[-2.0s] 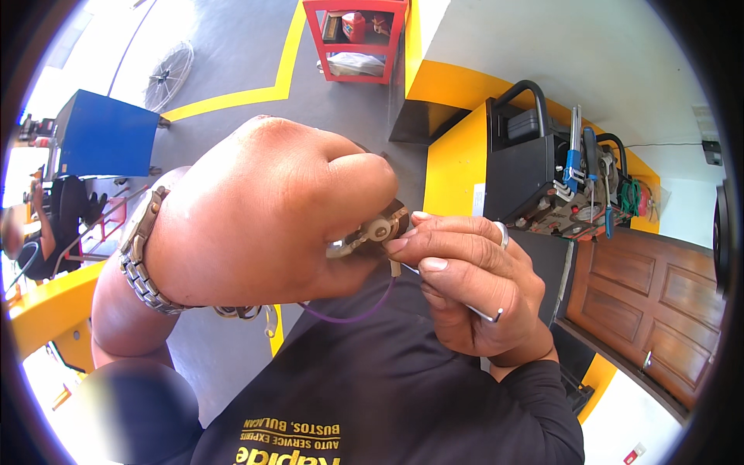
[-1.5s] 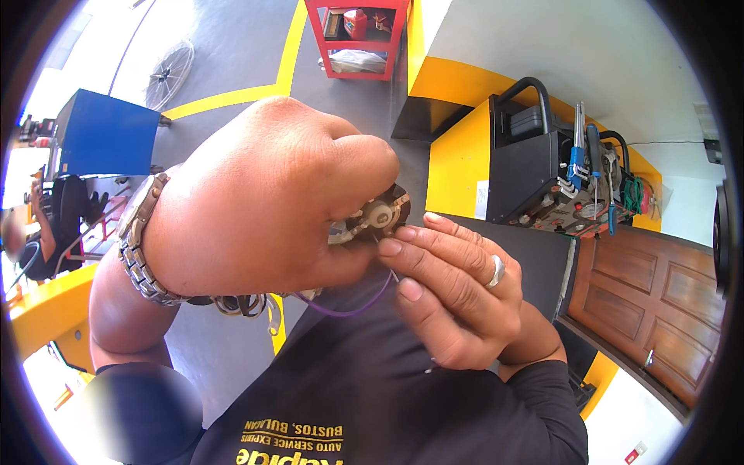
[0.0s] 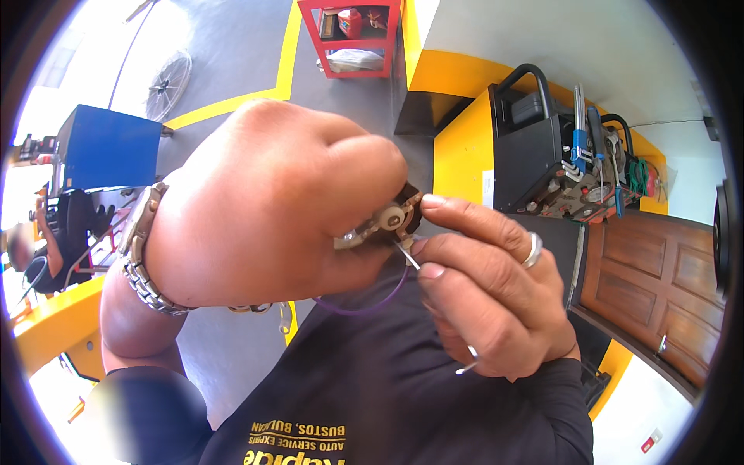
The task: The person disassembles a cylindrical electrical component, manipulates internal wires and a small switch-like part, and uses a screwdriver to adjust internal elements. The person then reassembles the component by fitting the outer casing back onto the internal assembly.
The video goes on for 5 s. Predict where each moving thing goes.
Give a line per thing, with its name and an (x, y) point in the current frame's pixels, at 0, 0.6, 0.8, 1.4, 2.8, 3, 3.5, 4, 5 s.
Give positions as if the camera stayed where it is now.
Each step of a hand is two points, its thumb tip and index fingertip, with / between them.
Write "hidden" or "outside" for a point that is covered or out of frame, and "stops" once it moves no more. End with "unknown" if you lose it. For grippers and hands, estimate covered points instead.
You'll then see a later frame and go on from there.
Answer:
black rotary switch with wires: (394, 216) (403, 242) (405, 247) (403, 235) (411, 222) (422, 232) (439, 248) (445, 241) (460, 254)
small silver hex key: (436, 293) (491, 248) (492, 302) (442, 318) hidden hidden hidden hidden hidden
left hand: (356, 229)/(382, 181) (364, 258)/(392, 212) (362, 259)/(394, 214) (366, 251)/(390, 205) (375, 234)/(421, 171) (382, 241)/(440, 177) (382, 261)/(448, 198) (402, 258)/(449, 198) (427, 279)/(443, 211)
right hand: (420, 275)/(439, 274) (457, 266)/(460, 241) (439, 287)/(454, 270) (434, 285)/(445, 303) (476, 199)/(445, 182) (448, 181)/(399, 175) (446, 183)/(371, 200) (437, 184)/(371, 194) (438, 154)/(393, 178)

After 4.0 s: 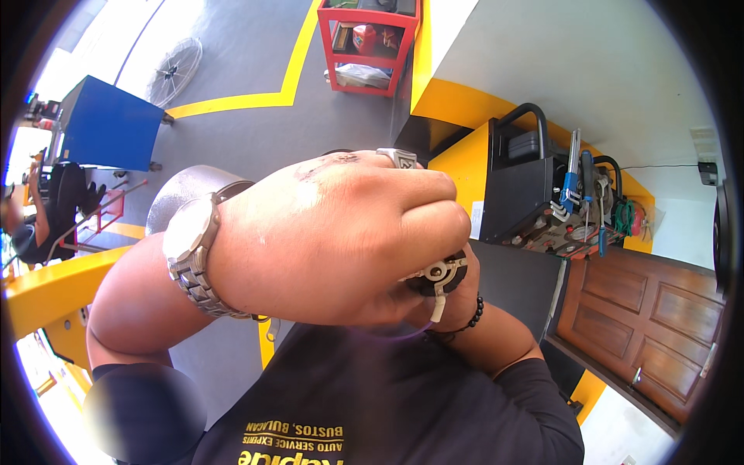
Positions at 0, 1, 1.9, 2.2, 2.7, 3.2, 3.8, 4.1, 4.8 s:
black rotary switch with wires: (439, 273) (452, 286) (445, 276) (431, 293) (421, 311) (443, 271) (435, 272) (440, 260) (392, 200)
left hand: (400, 285)/(450, 238) (420, 306)/(444, 249) (400, 287)/(430, 244) (397, 292)/(435, 258) (389, 319)/(423, 282) (412, 293)/(428, 238) (404, 281)/(424, 234) (396, 277)/(460, 221) (351, 230)/(432, 163)
right hand: (437, 220)/(376, 223) (442, 194)/(399, 212) (411, 234)/(369, 238) (427, 228)/(377, 234) (413, 242)/(371, 252) (439, 207)/(385, 216) (442, 216)/(382, 202) (460, 219)/(392, 196) (481, 295)/(427, 277)

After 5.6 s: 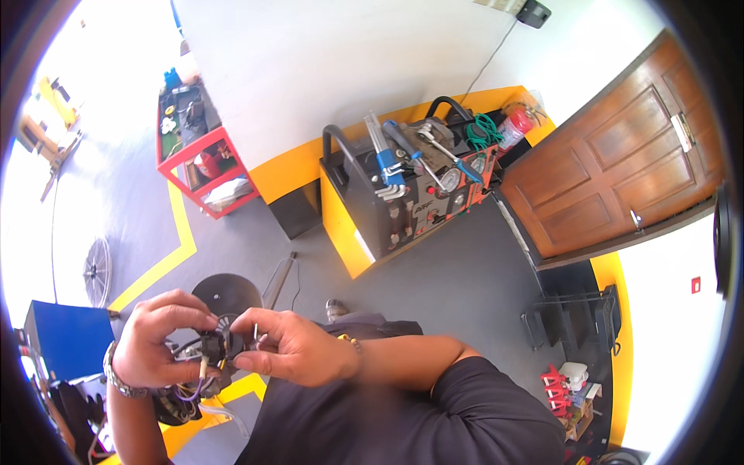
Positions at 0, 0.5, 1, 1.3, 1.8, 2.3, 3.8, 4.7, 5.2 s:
black rotary switch with wires: (221, 345) (207, 327) (199, 317) (197, 318) (195, 323) (190, 320) (178, 336) (176, 339) (182, 351)
gray cup-shaped motor casing: (227, 302) (227, 302) (227, 302) (227, 302) (227, 302) (227, 302) (248, 279) (245, 320) (219, 317)
left hand: (219, 374)/(207, 328) (202, 352)/(193, 308) (191, 344)/(187, 298) (189, 345)/(185, 298) (191, 351)/(182, 302) (184, 349)/(176, 297) (169, 362)/(168, 314) (175, 366)/(165, 314) (177, 375)/(171, 324)
right hand: (240, 363)/(234, 339) (416, 147)/(416, 145) (410, 159)/(405, 147) (408, 155)/(405, 146) (415, 145)/(415, 135) (416, 150)/(418, 134) (313, 261)/(281, 265) (281, 316)/(266, 297) (416, 148)/(414, 140)

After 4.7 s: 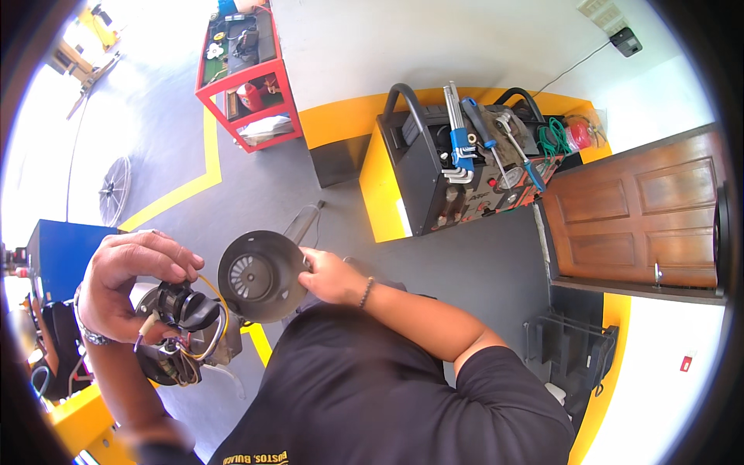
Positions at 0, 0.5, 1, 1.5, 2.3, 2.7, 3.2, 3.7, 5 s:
black rotary switch with wires: (186, 307) (191, 323) (189, 312) (196, 313) (216, 299) (218, 300) (207, 258) (206, 230) (216, 255)
small silver hex key: hidden hidden hidden hidden (411, 243) (350, 259) (272, 236) (235, 184) (280, 176)
gray cup-shaped motor casing: (263, 276) (235, 268) stops
metal washer: (472, 138) (472, 138) (477, 135) (482, 132) (369, 232) (311, 264) (240, 232) (203, 192) (233, 185)
left hand: (181, 337)/(176, 278) (182, 349)/(182, 291) (185, 341)/(183, 284) (190, 342)/(188, 284) (208, 326)/(203, 281) (206, 333)/(199, 276) (178, 292)/(224, 230) (176, 249)/(226, 205) (177, 261)/(240, 236)
right hand: (303, 278)/(289, 253) (489, 135)/(488, 125) (476, 141)/(475, 138) (487, 134)/(487, 131) (362, 250)/(368, 216) (307, 277)/(298, 268) (227, 248)/(220, 232) (203, 214)/(196, 198) (233, 198)/(218, 187)

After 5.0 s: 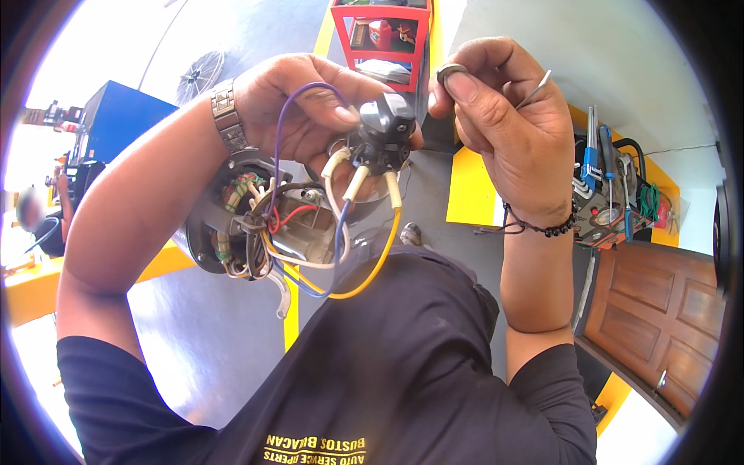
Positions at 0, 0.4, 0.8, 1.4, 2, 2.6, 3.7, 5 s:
black rotary switch with wires: (385, 133) (361, 136) (357, 146) (338, 221) (364, 257) (405, 265) (427, 227) (416, 209)
small silver hex key: (534, 91) (534, 129) (531, 124) (583, 224) (545, 386) (504, 353) hidden (486, 237)
metal washer: (451, 72) (415, 125) (404, 125) (410, 234) (387, 328) hidden hidden hidden
left hand: (340, 111)/(413, 129) (314, 117)/(397, 117) (314, 123)/(387, 118) (281, 204)/(394, 193) (296, 272)/(407, 222) (351, 283)/(425, 226) (395, 250)/(430, 198) (378, 232)/(431, 172)
right hand: (467, 80)/(445, 62) (429, 110)/(410, 74) (431, 133)/(411, 94) (436, 246)/(424, 207) (414, 321)/(380, 317) (444, 297)/(432, 305) (448, 238)/(457, 227) (418, 223)/(439, 170)

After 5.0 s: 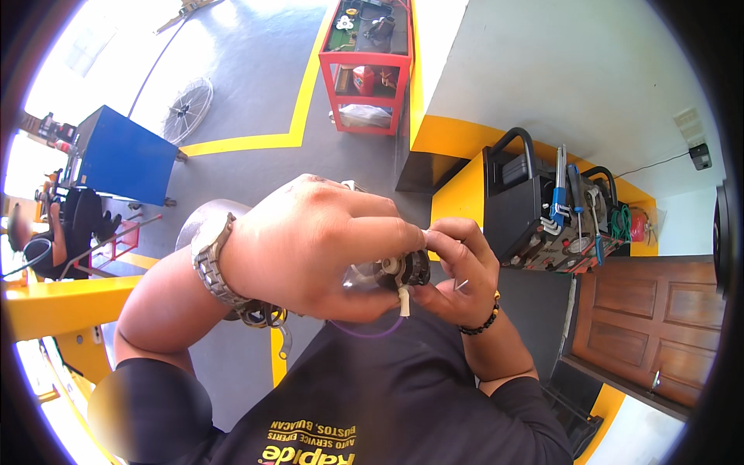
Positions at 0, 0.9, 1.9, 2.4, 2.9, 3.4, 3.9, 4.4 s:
black rotary switch with wires: (403, 267) (412, 282) (406, 267) (409, 281) (410, 265) (406, 251) (408, 244) (410, 239)
small silver hex key: (460, 285) (465, 300) (462, 293) (461, 290) (457, 274) (459, 272) (454, 277) (446, 241)
left hand: (375, 287)/(416, 241) (378, 307)/(427, 250) (382, 280)/(438, 234) (373, 294)/(423, 259) (376, 284)/(430, 240) (375, 281)/(414, 217) (378, 272)/(419, 213) (400, 269)/(418, 206)
right hand: (404, 276)/(422, 234) (439, 299)/(409, 256) (457, 256)/(392, 236) (414, 335)/(411, 244) (413, 293)/(401, 236) (407, 287)/(409, 227) (420, 266)/(413, 232) (444, 229)/(387, 217)

